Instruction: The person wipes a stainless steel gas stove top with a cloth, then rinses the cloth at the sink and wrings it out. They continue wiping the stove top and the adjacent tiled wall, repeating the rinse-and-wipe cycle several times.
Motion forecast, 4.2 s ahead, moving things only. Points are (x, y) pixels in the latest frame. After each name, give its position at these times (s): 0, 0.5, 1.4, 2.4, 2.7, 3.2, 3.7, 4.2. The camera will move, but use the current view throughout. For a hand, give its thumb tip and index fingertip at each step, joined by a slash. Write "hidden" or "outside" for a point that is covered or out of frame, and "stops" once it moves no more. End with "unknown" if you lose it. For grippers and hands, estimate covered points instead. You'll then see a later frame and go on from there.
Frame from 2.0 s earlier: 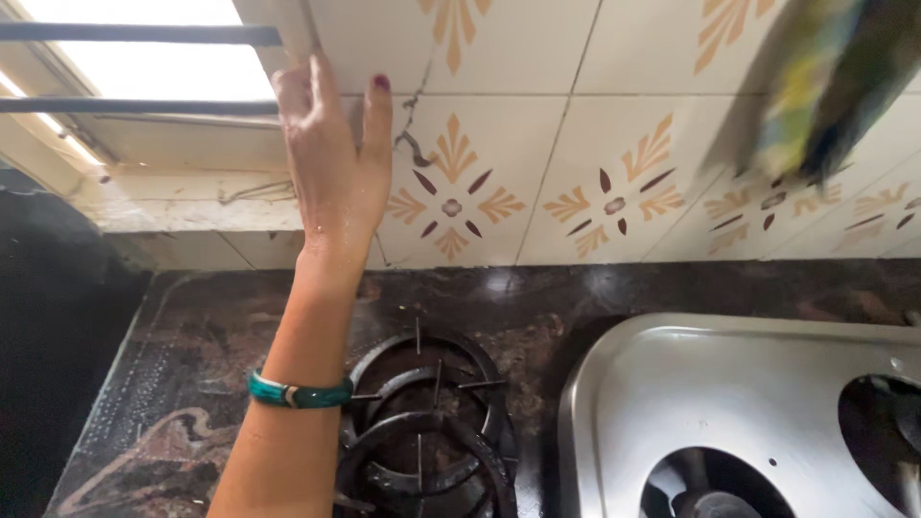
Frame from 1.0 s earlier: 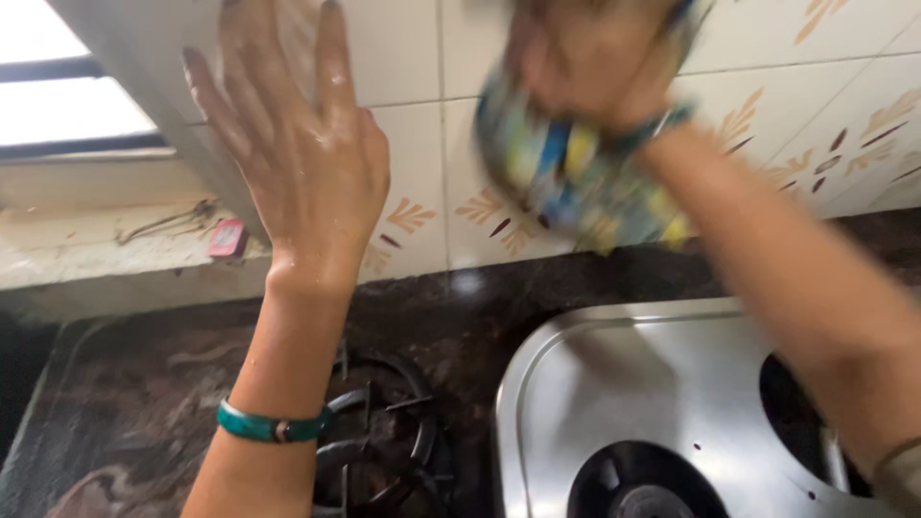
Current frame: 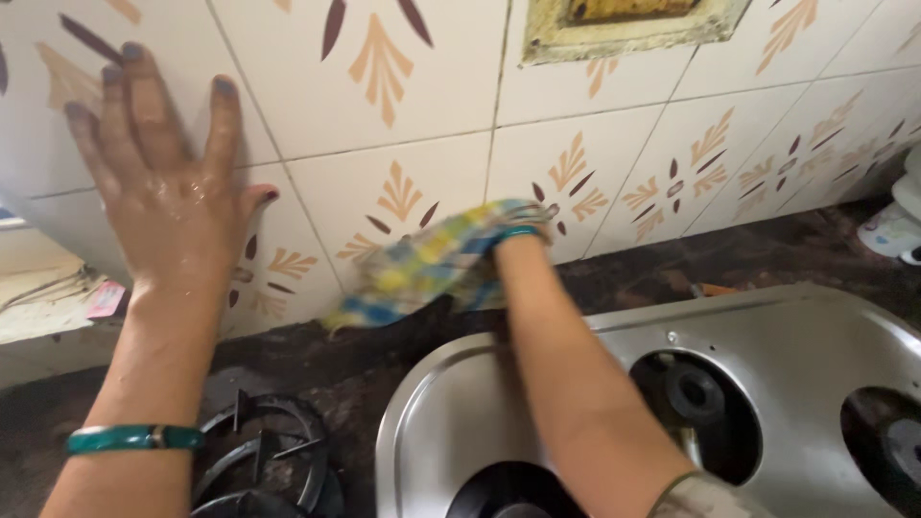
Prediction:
yellow and blue checked cloth: (439, 262) (707, 60) (644, 268) (392, 349) (527, 296) (503, 329) outside (781, 479)
left hand: (278, 194)/(226, 95) (253, 196)/(176, 117) (263, 243)/(236, 193) (375, 454)/(367, 420) (408, 496)/(395, 466) outside outside outside
right hand: (485, 170)/(508, 137) outside (602, 237)/(602, 252) (372, 366)/(354, 325) (543, 308)/(535, 253) (453, 353)/(465, 300) outside outside/(758, 498)

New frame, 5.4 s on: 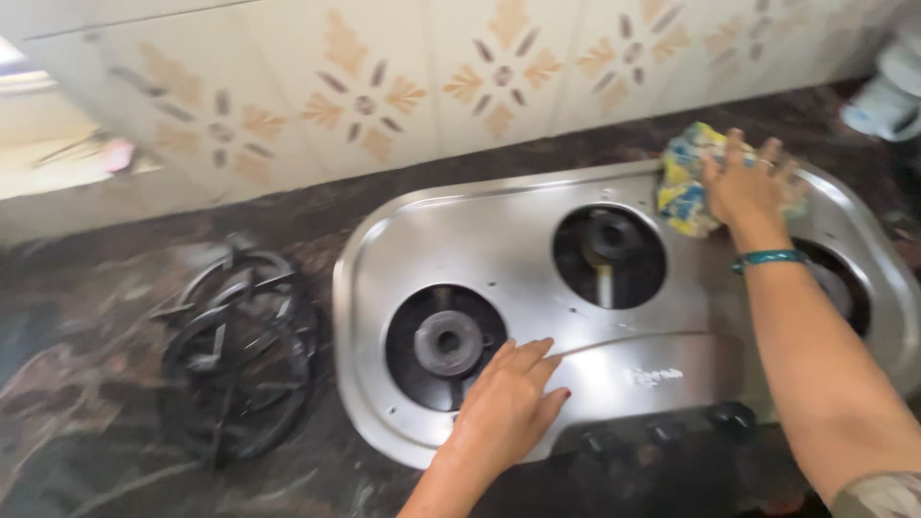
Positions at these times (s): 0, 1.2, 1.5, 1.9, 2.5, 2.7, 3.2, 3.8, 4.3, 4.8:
yellow and blue checked cloth: (712, 178) (444, 212) (440, 226) (406, 368) (424, 266) (453, 226) (406, 340) (519, 435) (468, 420) (617, 383)
left hand: (561, 395)/(554, 361) (229, 483)/(224, 453) (190, 481)/(188, 453) (310, 472)/(313, 445) (430, 462)/(433, 440) (430, 461)/(433, 441) (422, 446)/(423, 413) (409, 437)/(406, 404) (375, 448)/(367, 419) (421, 428)/(415, 426)
right hand: (705, 158)/(739, 131) (410, 230)/(406, 188) (414, 244)/(410, 196) (388, 401)/(364, 344) (380, 268)/(385, 223) (402, 222)/(415, 180) (374, 339)/(357, 297) (497, 465)/(468, 413) (449, 464)/(421, 397) (605, 402)/(576, 364)

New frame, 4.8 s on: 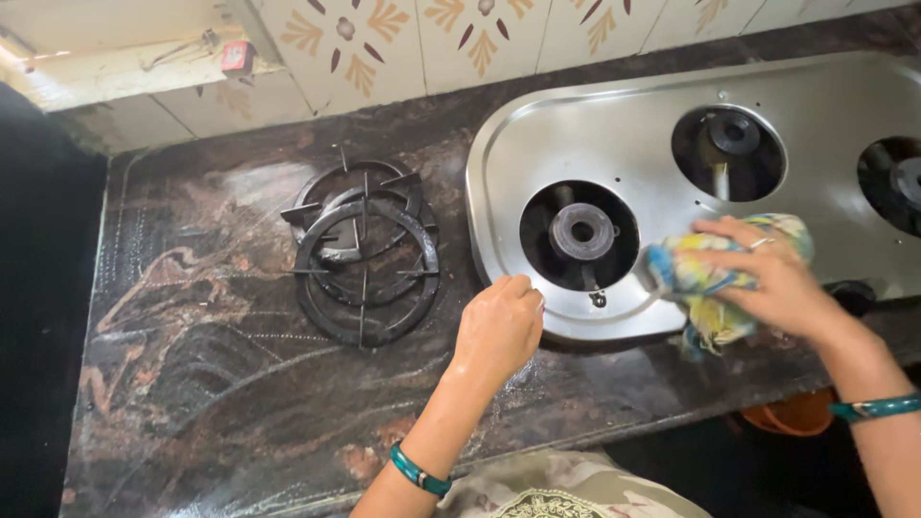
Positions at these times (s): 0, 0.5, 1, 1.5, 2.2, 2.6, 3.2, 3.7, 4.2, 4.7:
yellow and blue checked cloth: (719, 270) (658, 174) (550, 137) (686, 101) (679, 208) (689, 240) (552, 262) (553, 263) (546, 284) (565, 294)
left hand: (541, 309)/(535, 308) (545, 333)/(532, 323) (538, 332)/(531, 323) (534, 330)/(525, 322) (532, 322)/(520, 313) (544, 312)/(537, 306) (480, 306)/(482, 277) (486, 313)/(486, 286) (412, 277)/(408, 260) (203, 81)/(181, 49)
right hand: (704, 290)/(679, 255) (613, 179)/(621, 118) (540, 167)/(502, 140) (682, 114)/(633, 92) (687, 235)/(637, 208) (698, 268)/(653, 246) (534, 301)/(489, 263) (524, 304)/(485, 264) (520, 325)/(481, 281) (527, 332)/(504, 300)

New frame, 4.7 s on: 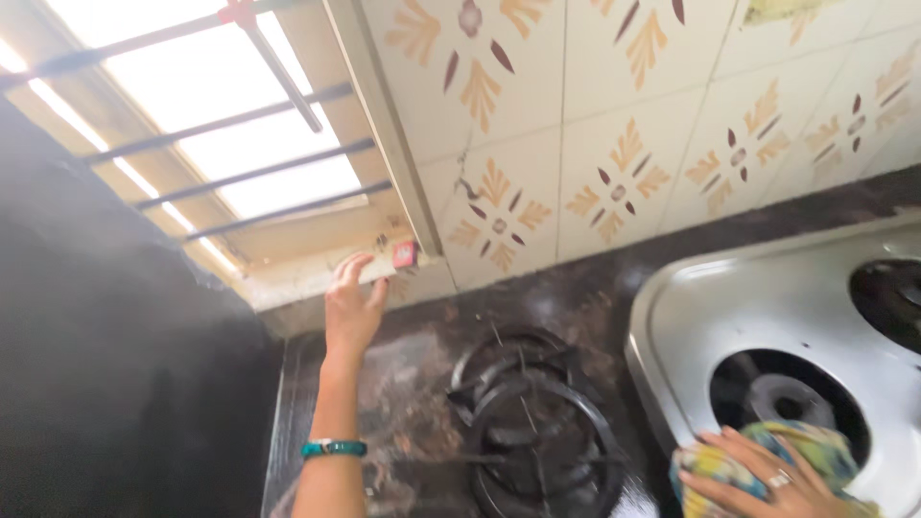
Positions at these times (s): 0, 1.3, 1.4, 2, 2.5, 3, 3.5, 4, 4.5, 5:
yellow and blue checked cloth: (763, 472) (875, 450) (866, 442) outside outside outside outside outside outside outside
left hand: (383, 278)/(369, 256) (755, 487)/(736, 485) (753, 486)/(734, 489) (739, 494)/(727, 494) (915, 515)/(910, 470) outside outside outside outside outside
right hand: outside/(686, 480) (823, 449)/(818, 418) (820, 451)/(817, 418) outside outside outside outside outside outside outside

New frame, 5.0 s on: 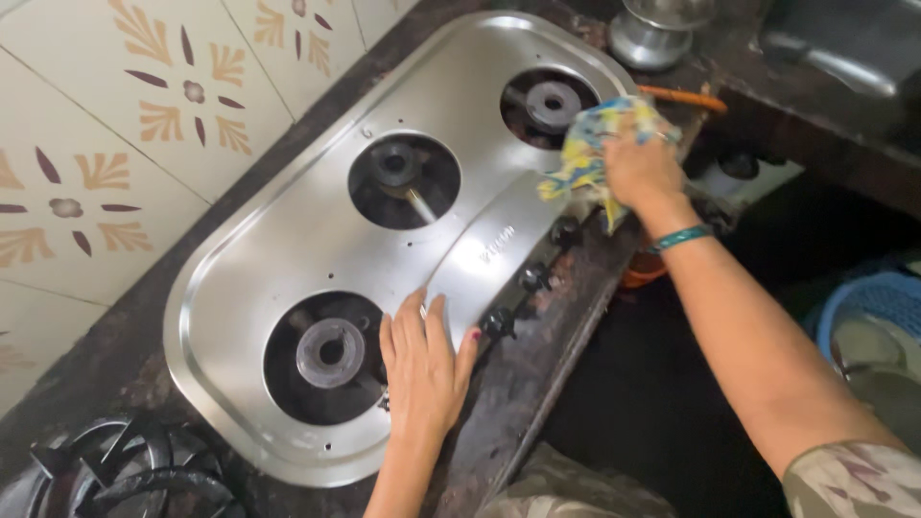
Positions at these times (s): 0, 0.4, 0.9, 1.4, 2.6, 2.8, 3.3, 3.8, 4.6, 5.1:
yellow and blue checked cloth: (607, 151) (607, 90) (460, 46) (592, 75) (578, 205) (509, 208) (484, 181) (455, 234) (308, 398) (463, 251)
left hand: (475, 335)/(436, 295) (484, 344)/(438, 301) (474, 340)/(423, 312) (473, 333)/(425, 298) (481, 310)/(430, 277) (474, 306)/(414, 274) (367, 348)/(287, 350) (314, 392)/(271, 394) outside/(244, 507) (352, 445)/(318, 459)
right hand: (605, 142)/(628, 116) (602, 76)/(619, 55) (429, 60)/(436, 29) (568, 50)/(599, 58) (559, 191)/(590, 186) (475, 238)/(471, 204) (486, 231)/(461, 187) (446, 269)/(413, 248) (329, 471)/(309, 459) (512, 298)/(500, 302)

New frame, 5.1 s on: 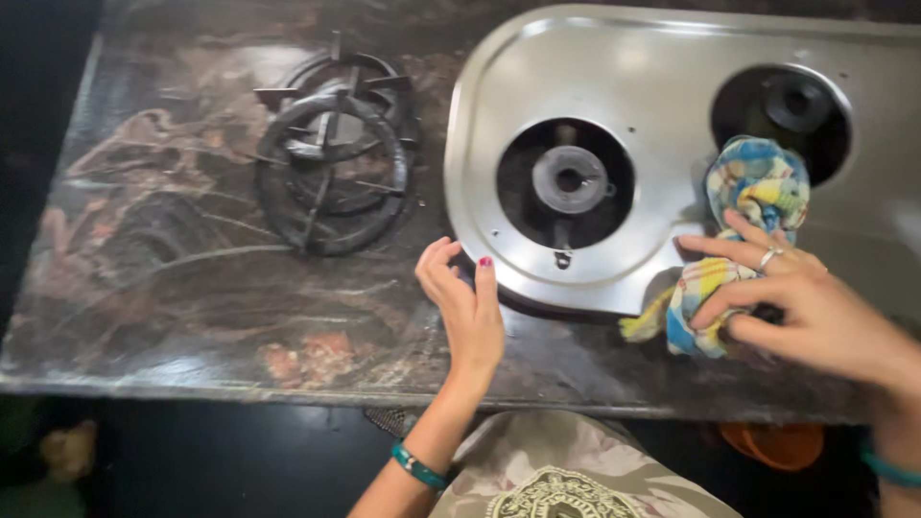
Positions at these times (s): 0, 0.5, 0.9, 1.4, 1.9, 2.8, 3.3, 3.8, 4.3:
yellow and blue checked cloth: (737, 245) (592, 243) (664, 368) (710, 341) (805, 376) (712, 360) (512, 363) (538, 355) (688, 276)
stainless steel three-burner gas stove: (763, 180) (763, 180) (763, 180) (763, 180) (763, 180) (763, 180) (763, 180) (760, 190) outside
left hand: (483, 264)/(455, 244) (485, 264)/(446, 238) (495, 265)/(487, 218) (609, 250)/(632, 228) (589, 252)/(621, 224) (587, 258)/(611, 228) (449, 265)/(445, 237) (465, 279)/(481, 220) (671, 69)/outside
right hand: (720, 324)/(704, 315) (565, 344)/(573, 261) (670, 408)/(677, 369) (691, 371)/(731, 320) (798, 379)/(849, 339) (673, 350)/(726, 338) (503, 409)/(535, 356) (494, 393)/(487, 338) (760, 200)/(797, 176)

